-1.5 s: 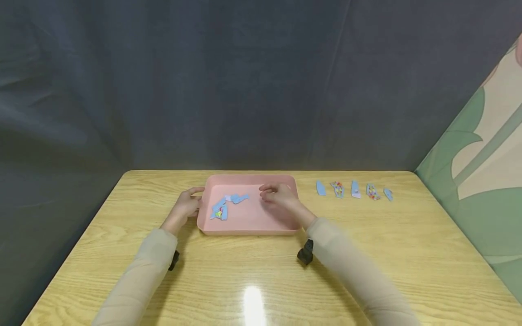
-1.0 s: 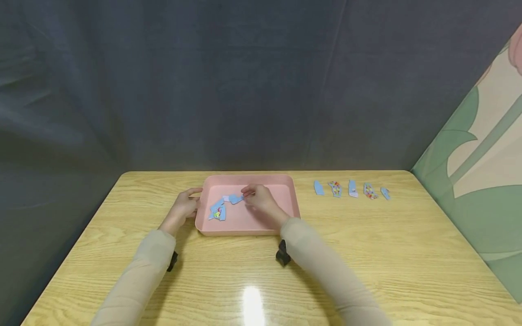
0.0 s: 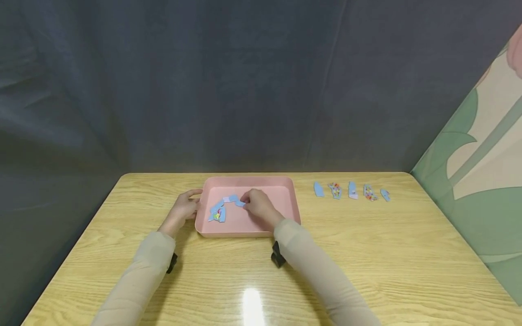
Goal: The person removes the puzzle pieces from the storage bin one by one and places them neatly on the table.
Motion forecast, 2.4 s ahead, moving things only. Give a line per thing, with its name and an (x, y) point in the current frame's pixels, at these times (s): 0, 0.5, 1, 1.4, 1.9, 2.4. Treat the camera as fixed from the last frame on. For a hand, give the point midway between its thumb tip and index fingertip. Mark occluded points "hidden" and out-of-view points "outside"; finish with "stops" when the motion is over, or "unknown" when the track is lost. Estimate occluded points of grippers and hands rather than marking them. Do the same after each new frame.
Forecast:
narrow blue puzzle piece: (241, 204) (243, 203) (260, 202) (285, 185) (318, 190) (326, 202)
right hand: (248, 205) (250, 204) (263, 199) (290, 180) (325, 182) (331, 196)

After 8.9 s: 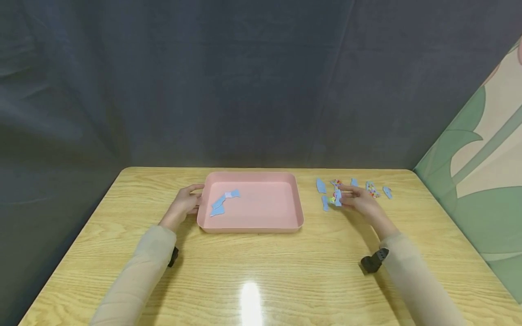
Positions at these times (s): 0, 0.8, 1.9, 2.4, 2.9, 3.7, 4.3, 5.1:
blue puzzle piece with yellow and red picture: (336, 197) (345, 205) stops
right hand: (346, 194) (355, 201) (354, 195) (319, 183) (272, 192) (247, 194) (241, 194) (243, 199)

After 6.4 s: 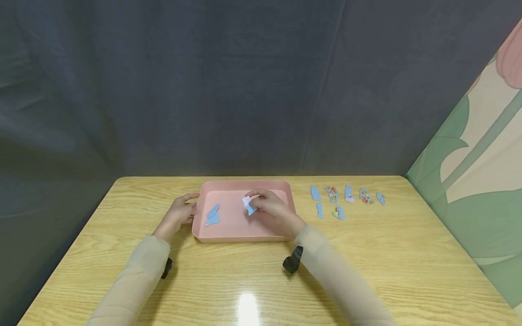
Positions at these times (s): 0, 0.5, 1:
blue puzzle piece with lilac end: (250, 205) (276, 201) (303, 201)
right hand: (254, 200) (283, 196) (310, 197)

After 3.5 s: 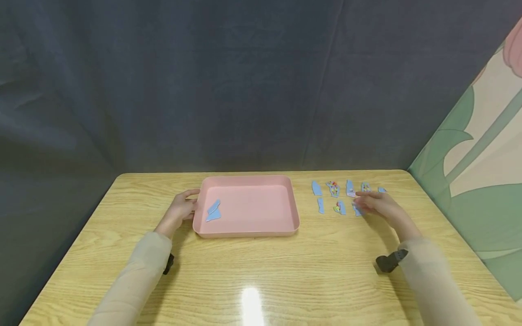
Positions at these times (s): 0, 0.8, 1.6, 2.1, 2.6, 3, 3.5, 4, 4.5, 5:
curved blue puzzle piece: (214, 206) (214, 206) (214, 206) (214, 206) (214, 207) (214, 210) (221, 204) (231, 202) (248, 194) (278, 192)
right hand: (363, 195) (273, 196) (234, 204) (227, 203) (222, 206) (223, 209) (230, 207) (238, 200) (253, 191) (284, 189)

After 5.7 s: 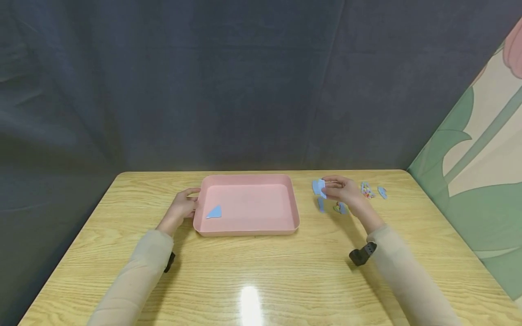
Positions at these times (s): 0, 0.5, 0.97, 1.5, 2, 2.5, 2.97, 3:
curved blue puzzle piece: (321, 188) (342, 194) (363, 199) (372, 205) stops
right hand: (328, 184) (350, 189) (373, 196) (380, 203) (381, 204) (382, 203) (368, 189) (366, 188)

